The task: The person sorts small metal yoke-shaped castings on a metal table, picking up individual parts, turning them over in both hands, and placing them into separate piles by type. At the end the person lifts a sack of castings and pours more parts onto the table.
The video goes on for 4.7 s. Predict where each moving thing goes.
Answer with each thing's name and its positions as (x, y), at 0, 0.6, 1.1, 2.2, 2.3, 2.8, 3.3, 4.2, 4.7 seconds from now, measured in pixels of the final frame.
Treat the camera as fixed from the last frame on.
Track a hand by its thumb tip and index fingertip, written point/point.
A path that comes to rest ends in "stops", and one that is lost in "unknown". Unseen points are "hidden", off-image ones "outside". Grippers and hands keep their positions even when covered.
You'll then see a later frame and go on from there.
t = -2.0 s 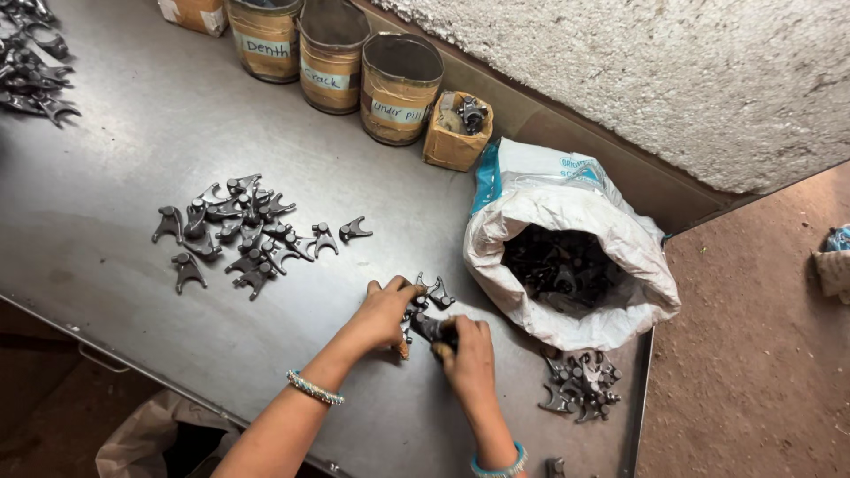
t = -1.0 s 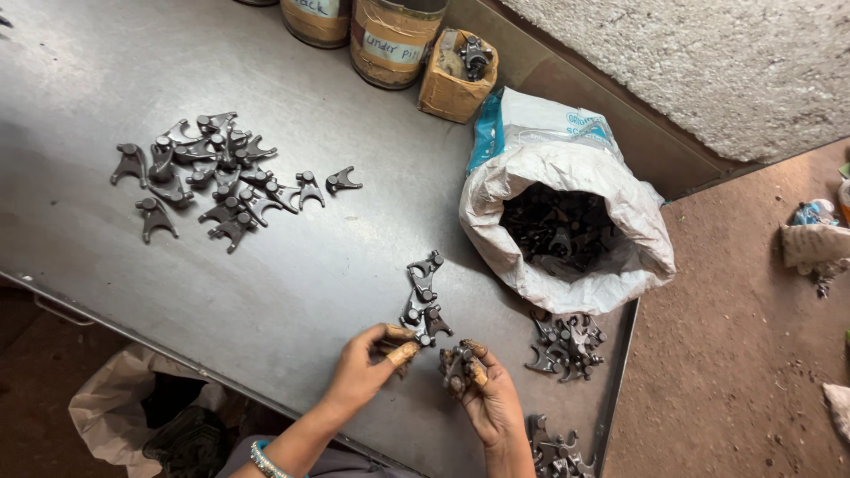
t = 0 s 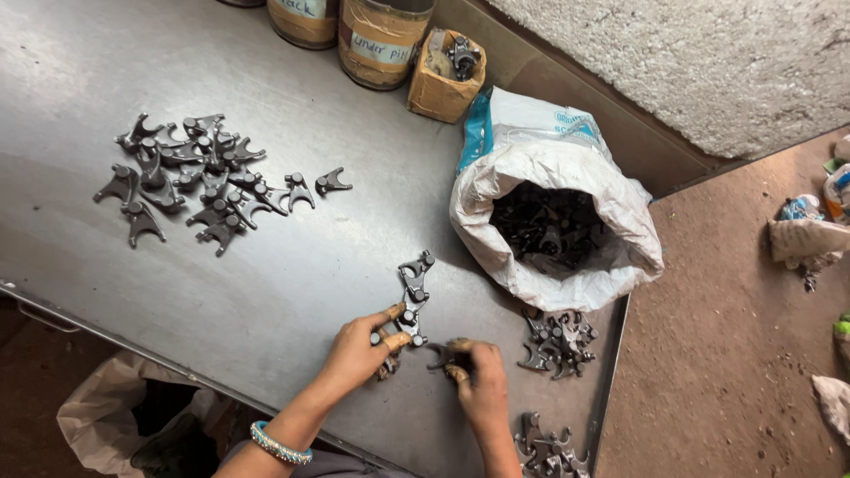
metal yoke casting: (382, 345) (383, 348) (374, 341) (382, 351) (378, 348) (408, 355) (406, 355) hidden hidden
dark metal yoke casting: (448, 356) (500, 358) hidden hidden hidden hidden hidden hidden hidden
metal yoke casting: (410, 327) (410, 327) (418, 326) (386, 350) (382, 347) (412, 361) (407, 359) hidden hidden
metal yoke casting: (414, 284) (414, 284) (414, 284) (429, 317) (428, 331) (476, 337) (404, 350) hidden hidden
metal yoke casting: hidden hidden hidden (437, 278) (437, 278) (437, 278) (448, 284) (506, 340) (398, 349)
left hand: (407, 337)/(399, 312) (409, 342)/(400, 309) (399, 328)/(392, 301) (383, 311)/(395, 315) (375, 307)/(390, 312) (411, 318)/(430, 320) (408, 311)/(421, 314) (578, 227)/(566, 213) (389, 348)/(388, 348)
right hand: (453, 368)/(463, 343) (496, 366)/(518, 355) (418, 352)/(439, 326) (422, 332)/(434, 310) (424, 338)/(439, 324) (494, 323)/(488, 324) (443, 291)/(465, 281) (498, 352)/(519, 343) (410, 338)/(410, 318)

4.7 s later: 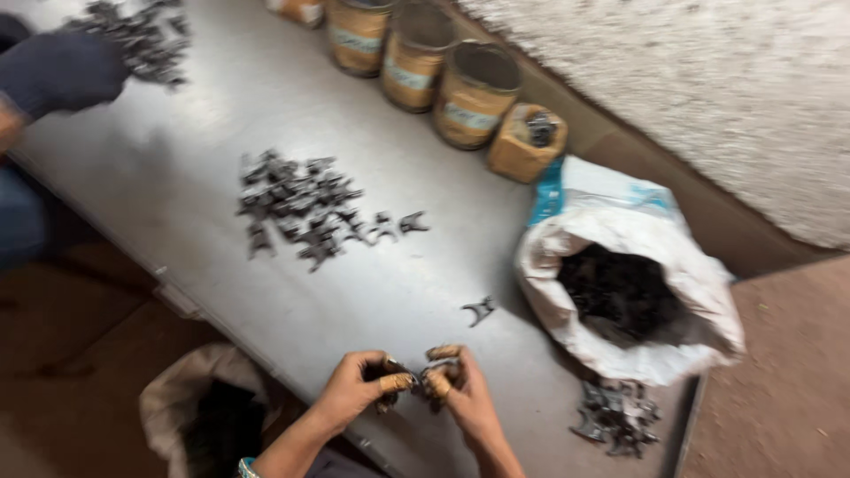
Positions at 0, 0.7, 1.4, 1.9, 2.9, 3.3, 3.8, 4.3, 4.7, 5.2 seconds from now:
heap of metal yoke castings: (303, 206) (303, 206) (303, 206) (303, 206) (303, 206) (303, 206) (299, 150) (371, 215) (454, 308) (492, 307)
metal yoke casting: (478, 311) (487, 308) (486, 300) (485, 292) (491, 280) hidden hidden hidden hidden hidden
metal yoke casting: hidden hidden hidden hidden hidden hidden hidden (309, 200) (309, 200) (341, 242)
left hand: (406, 378)/(405, 379) (189, 377)/(165, 379) (276, 272)/(223, 249) (277, 257)/(223, 236) (292, 258)/(241, 245) (312, 248)/(238, 185) (291, 203)/(256, 114) (344, 267)/(334, 183) (429, 323)/(413, 264) (383, 233)/(354, 210)
right hand: (428, 373)/(432, 354) (483, 330)/(482, 289) (476, 323)/(476, 277) (474, 318)/(474, 270) (471, 297)/(475, 254) (467, 280)/(475, 253) (269, 118)/(275, 86) (354, 214)/(357, 180) (465, 315)/(470, 285) (482, 416)/(493, 390)

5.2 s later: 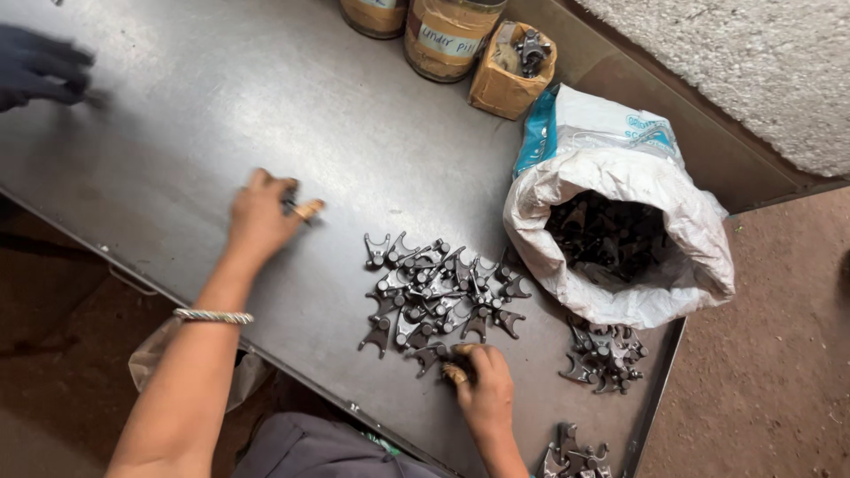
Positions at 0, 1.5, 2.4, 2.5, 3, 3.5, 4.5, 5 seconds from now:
metal yoke casting: (456, 364) (470, 381) (381, 347) (388, 348) (413, 388) (400, 367) (426, 384) (440, 389)
metal yoke casting: hidden hidden (452, 343) (459, 346) (419, 376) (403, 359) (430, 377) (445, 383)
metal yoke casting: hidden (485, 317) (485, 317) (485, 317) (492, 314) (475, 366) (434, 379) (448, 380)
metal yoke casting: hidden (517, 326) (517, 326) (517, 326) (517, 326) (517, 326) (513, 352) (452, 385)
left hand: (334, 200)/(300, 175) (461, 372)/(460, 361) (396, 316)/(404, 320) (404, 321)/(413, 324) (422, 336)/(453, 346) (409, 320)/(430, 329) (434, 345)/(460, 348) (447, 347)/(475, 352)
right hand: (452, 372)/(461, 347) (488, 381)/(473, 368) (456, 355)/(470, 339) (466, 358)/(476, 345) (492, 326)/(502, 301) (481, 381)/(494, 357) (523, 363)/(536, 344) (502, 335)/(510, 314)

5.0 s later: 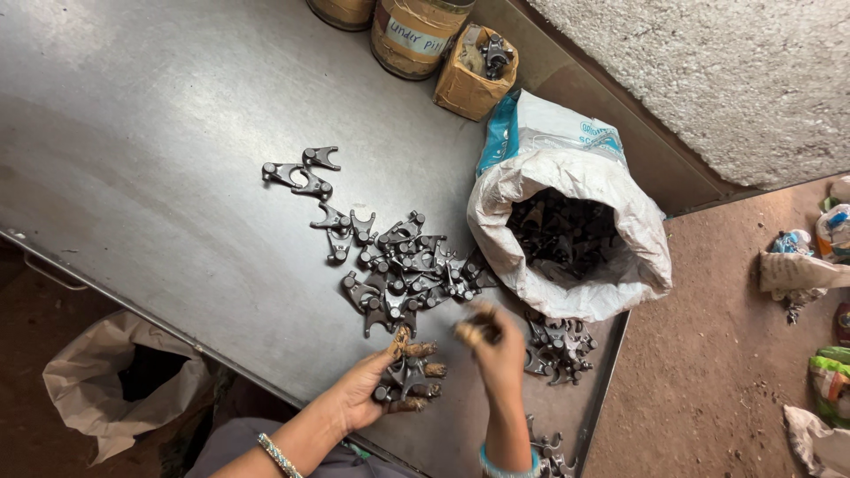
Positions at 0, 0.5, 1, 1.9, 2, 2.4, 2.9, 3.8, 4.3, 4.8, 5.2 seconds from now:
metal yoke casting: (396, 382) (387, 377) (388, 382) (382, 382) (385, 384) (542, 251) hidden hidden hidden hidden hidden
metal yoke casting: (401, 376) (395, 372) (395, 377) (389, 378) (392, 381) (546, 249) hidden hidden hidden hidden hidden
metal yoke casting: (404, 373) (398, 368) (399, 374) (393, 374) (396, 377) (551, 249) hidden hidden hidden hidden hidden
metal yoke casting: (409, 376) (406, 372) (410, 377) (405, 378) (409, 381) (554, 256) hidden hidden hidden hidden hidden
metal yoke casting: (481, 325) (462, 349) (461, 368) (388, 383) (389, 386) (546, 257) hidden hidden hidden hidden hidden
metal yoke casting: hidden (453, 300) (453, 300) (462, 357) (462, 359) (576, 282) hidden hidden hidden hidden hidden
metal yoke casting: hidden hidden hidden hidden hidden hidden hidden (451, 358) (415, 384) (374, 362) (377, 368)
metal yoke casting: hidden hidden hidden hidden hidden hidden hidden (466, 327) (466, 327) (469, 349) (384, 366)
left hand: (404, 338)/(432, 344) (392, 334)/(419, 339) (398, 348)/(420, 345) (391, 340)/(416, 343) (394, 342)/(420, 345) (535, 227)/(536, 207) (392, 307)/(388, 275) (391, 329)/(377, 279) (400, 334)/(423, 361) (386, 328)/(410, 333) (386, 325)/(412, 335)
right hand: (459, 327)/(467, 306) (450, 357)/(465, 349) (476, 364)/(465, 364) (480, 360)/(474, 360) (479, 362)/(472, 360) (591, 283)/(587, 275) (453, 287)/(454, 260) (446, 371)/(455, 361) (452, 364)/(448, 353) (469, 363)/(482, 339) (433, 369)/(447, 350)

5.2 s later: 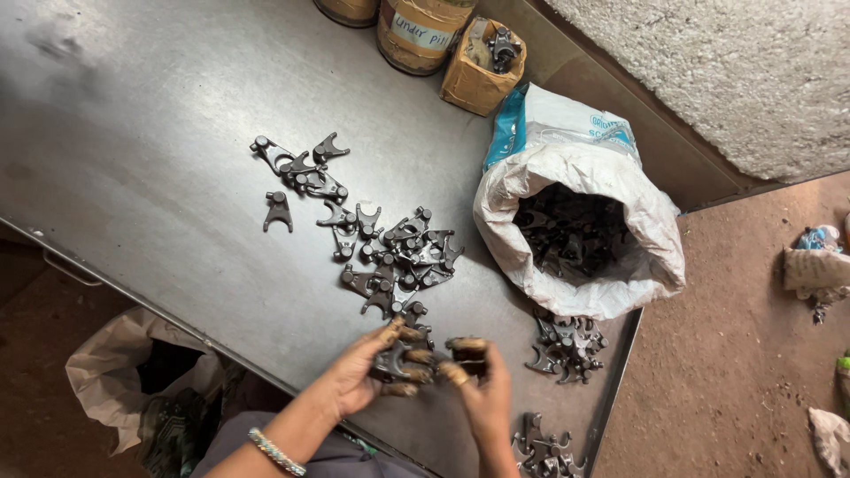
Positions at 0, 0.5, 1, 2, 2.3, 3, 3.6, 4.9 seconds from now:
metal yoke casting: (388, 365) (380, 354) (400, 376) (398, 375) (392, 364) (397, 374) (354, 349) hidden
metal yoke casting: (394, 362) (385, 351) (404, 372) (402, 371) (396, 361) (401, 371) (358, 346) hidden
metal yoke casting: (445, 361) (464, 359) (445, 368) (406, 368) (398, 360) (404, 368) (361, 344) hidden
metal yoke casting: hidden hidden hidden (444, 366) (401, 355) (406, 367) (362, 342) hidden
metal yoke casting: hidden hidden hidden (440, 313) (441, 319) (456, 360) (365, 341) hidden
left hand: (396, 322)/(422, 332) (390, 319)/(408, 317) (404, 332)/(426, 340) (420, 334)/(432, 332) (401, 324)/(419, 326) (412, 339)/(427, 339) (359, 309)/(383, 302) (361, 308)/(355, 232)
right hand: (443, 366)/(457, 348) (482, 369)/(477, 351) (463, 372)/(448, 363) (458, 370)/(459, 353) (433, 338)/(441, 294) (462, 376)/(472, 356) (424, 342)/(438, 330) (418, 291)/(425, 255)

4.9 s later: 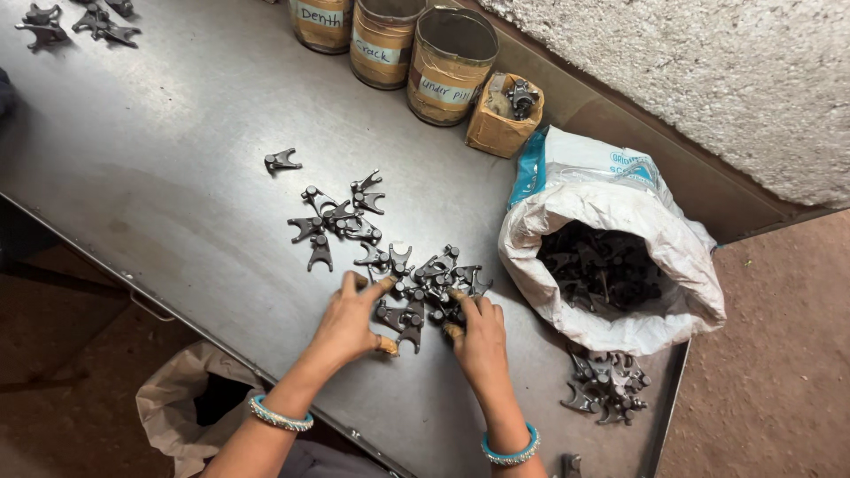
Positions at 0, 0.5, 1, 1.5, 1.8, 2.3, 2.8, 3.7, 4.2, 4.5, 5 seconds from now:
metal yoke casting: (453, 313) (473, 385) (496, 391) (496, 411) (496, 401) (626, 370) hidden hidden hidden hidden hidden
dark metal yoke casting: (405, 323) (412, 332) (452, 373) (459, 387) (459, 387) (459, 387) (457, 381) (399, 386) (423, 392) (392, 354) (426, 380)
metal yoke casting: hidden hidden hidden (416, 340) (416, 340) (416, 340) (413, 346) (438, 358) (438, 383) (399, 351) (435, 382)
dark metal yoke casting: hidden (474, 338) (474, 338) (474, 338) (474, 338) (474, 338) (474, 338) (474, 338) (474, 338) (461, 353) (477, 359)
left hand: (396, 346)/(390, 274) (414, 353)/(402, 295) (450, 393)/(441, 340) (460, 383)/(467, 390) (455, 384)/(462, 380) (427, 371)/(415, 309) (425, 378)/(413, 332) (420, 359)/(426, 355) (423, 350)/(441, 365) (397, 323)/(412, 324) (429, 349)/(452, 358)
right hand: (451, 330)/(456, 294) (482, 410)/(498, 392) (518, 393)/(514, 379) (508, 398)/(497, 400) (512, 382)/(501, 387) (645, 361)/(658, 365) (461, 402)/(478, 383) (446, 380)/(461, 360) (463, 385)/(472, 369) (442, 371)/(454, 351) (469, 369)/(474, 355)

